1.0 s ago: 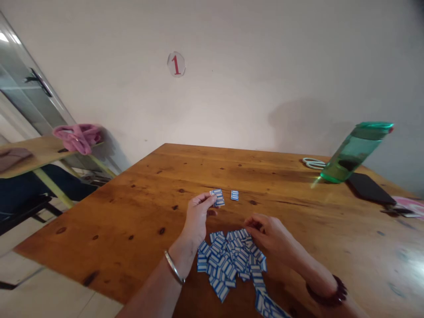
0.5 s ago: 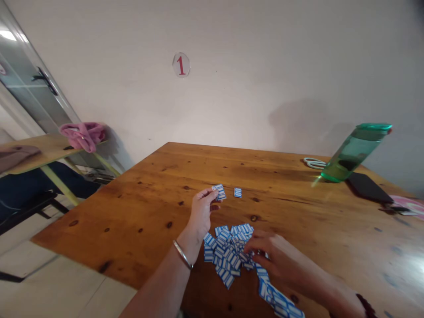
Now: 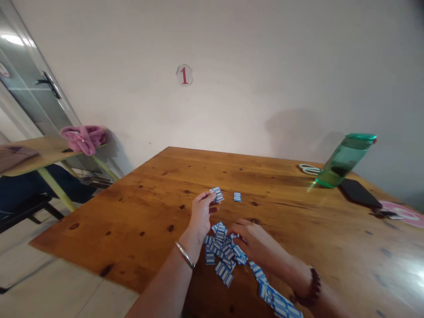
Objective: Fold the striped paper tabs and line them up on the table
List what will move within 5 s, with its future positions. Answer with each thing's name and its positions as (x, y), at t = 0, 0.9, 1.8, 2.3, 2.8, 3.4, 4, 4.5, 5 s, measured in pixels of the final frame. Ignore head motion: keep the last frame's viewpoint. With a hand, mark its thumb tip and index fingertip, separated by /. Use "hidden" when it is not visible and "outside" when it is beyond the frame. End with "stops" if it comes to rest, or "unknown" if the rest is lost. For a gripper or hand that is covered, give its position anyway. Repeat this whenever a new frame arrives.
stack of folded blue-striped paper tabs: (217, 195) (215, 194) (227, 203) (230, 205) (231, 206) (252, 233) (249, 229) (248, 230) (249, 224)
pile of blue-striped paper tabs: (225, 250) (224, 253) (235, 250) (238, 248) (243, 247) stops
left hand: (219, 194)/(214, 194) (217, 193)/(213, 194) (228, 201)/(225, 202) (233, 204)/(229, 205) (233, 204)/(230, 205) (256, 230)/(251, 228) (253, 229)/(248, 227) (253, 228)/(247, 227) (252, 219)/(246, 220)
right hand: (236, 238)/(227, 240) (238, 250)/(224, 247) (260, 248)/(247, 238) (261, 249)/(253, 245) (265, 242)/(264, 246) (256, 235)/(252, 237) (257, 242)/(254, 244) (256, 243)/(253, 245) (259, 224)/(260, 222)

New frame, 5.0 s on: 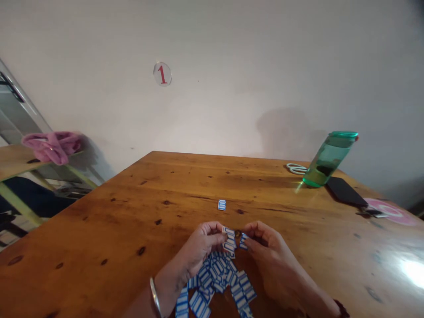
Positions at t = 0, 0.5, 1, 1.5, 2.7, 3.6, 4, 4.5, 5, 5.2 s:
stack of folded blue-striped paper tabs: (229, 241) (238, 251) (225, 232) (229, 234) (202, 211) (194, 206) stops
pile of blue-striped paper tabs: (217, 278) (217, 278) (217, 278) (217, 278) (217, 278) (193, 281) (202, 285) (207, 273) (210, 284) (212, 283)
left hand: (232, 236)/(227, 236) (238, 248)/(239, 253) (230, 227)/(227, 231) (233, 229)/(234, 235) (204, 209)/(204, 210) (196, 204)/(196, 205) stops
right hand: (243, 239)/(244, 235) (237, 244)/(242, 242) (247, 231)/(250, 234) (242, 235)/(246, 241) (243, 249)/(239, 250) (217, 280)/(206, 283) (223, 269)/(217, 279) (206, 284)/(202, 279) (225, 294)/(212, 296) (223, 298)/(210, 295)

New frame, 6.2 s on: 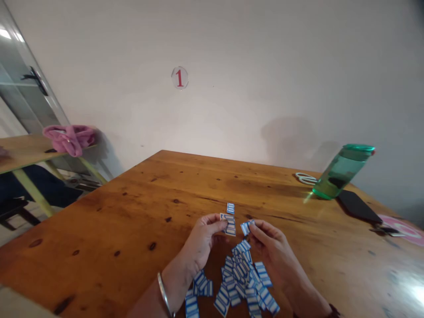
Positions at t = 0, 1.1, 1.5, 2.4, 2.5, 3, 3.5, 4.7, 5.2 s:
stack of folded blue-striped paper tabs: (228, 224) (212, 212) (213, 214) (231, 228) (231, 227) (236, 231) (238, 233) stops
pile of blue-striped paper tabs: (240, 277) (219, 273) (212, 269) (239, 273) stops
left hand: (231, 223)/(228, 224) (214, 210)/(209, 211) (215, 212)/(213, 212) (236, 225)/(234, 230) (234, 226)/(234, 230) (239, 230)/(238, 233) (242, 232)/(237, 234) (239, 232)/(239, 239) (238, 232)/(239, 241)
right hand: (250, 226)/(249, 228) (219, 287)/(218, 292) (220, 282)/(217, 292) (243, 230)/(245, 236) (241, 231)/(244, 241) (238, 231)/(245, 243) (240, 232)/(242, 240) stops

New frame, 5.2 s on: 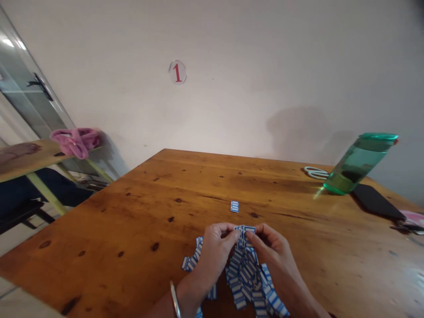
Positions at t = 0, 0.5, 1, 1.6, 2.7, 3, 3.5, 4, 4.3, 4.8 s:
stack of folded blue-striped paper tabs: (244, 234) (244, 234) (244, 235) (245, 235) (196, 200) stops
pile of blue-striped paper tabs: (243, 276) (243, 276) (243, 276) (243, 276) (230, 280) (229, 279) (222, 279) (222, 282) stops
left hand: (242, 232)/(243, 241) (243, 233)/(245, 241) (246, 233)/(247, 239) (251, 234)/(250, 235) (200, 200)/(194, 203) (199, 201)/(193, 204) (200, 201)/(194, 203) stops
right hand: (246, 232)/(249, 238) (246, 234)/(249, 239) (245, 233)/(246, 239) (246, 231)/(249, 241) (236, 251)/(209, 244) (239, 251)/(219, 244) (230, 269)/(200, 263) (223, 261)/(220, 262) (217, 264)/(214, 256) (219, 263)/(214, 257)

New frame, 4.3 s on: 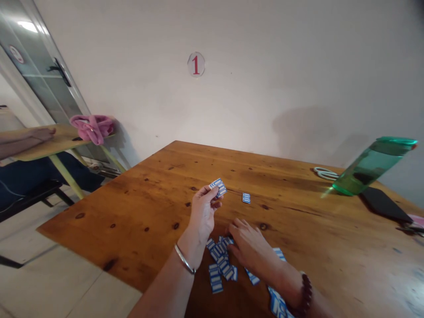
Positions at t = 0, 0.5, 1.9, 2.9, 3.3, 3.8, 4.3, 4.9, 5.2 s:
stack of folded blue-striped paper tabs: (218, 187) (219, 189) (226, 193) (238, 201) (239, 203) (243, 208) (255, 218) stops
pile of blue-striped paper tabs: (236, 261) (237, 262) (253, 253) (258, 254) (263, 253) (268, 255) stops
left hand: (222, 188)/(216, 190) (222, 188)/(216, 191) (231, 193)/(221, 195) (243, 200)/(232, 202) (244, 203)/(233, 204) (247, 206)/(239, 209) (257, 216)/(252, 221) (260, 216)/(253, 221) (262, 217)/(254, 223)
right hand: (231, 244)/(228, 238) (234, 244)/(228, 239) (253, 232)/(242, 226) (251, 234)/(253, 238) (257, 219)/(261, 240) (264, 222)/(266, 229) (263, 216)/(266, 223) (264, 216)/(269, 226) (264, 217)/(269, 227)

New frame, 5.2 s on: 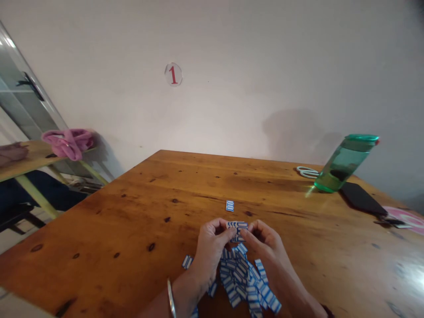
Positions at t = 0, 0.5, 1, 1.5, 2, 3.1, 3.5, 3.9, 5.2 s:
right hand: (242, 228)/(249, 239) (240, 229)/(240, 236) stops

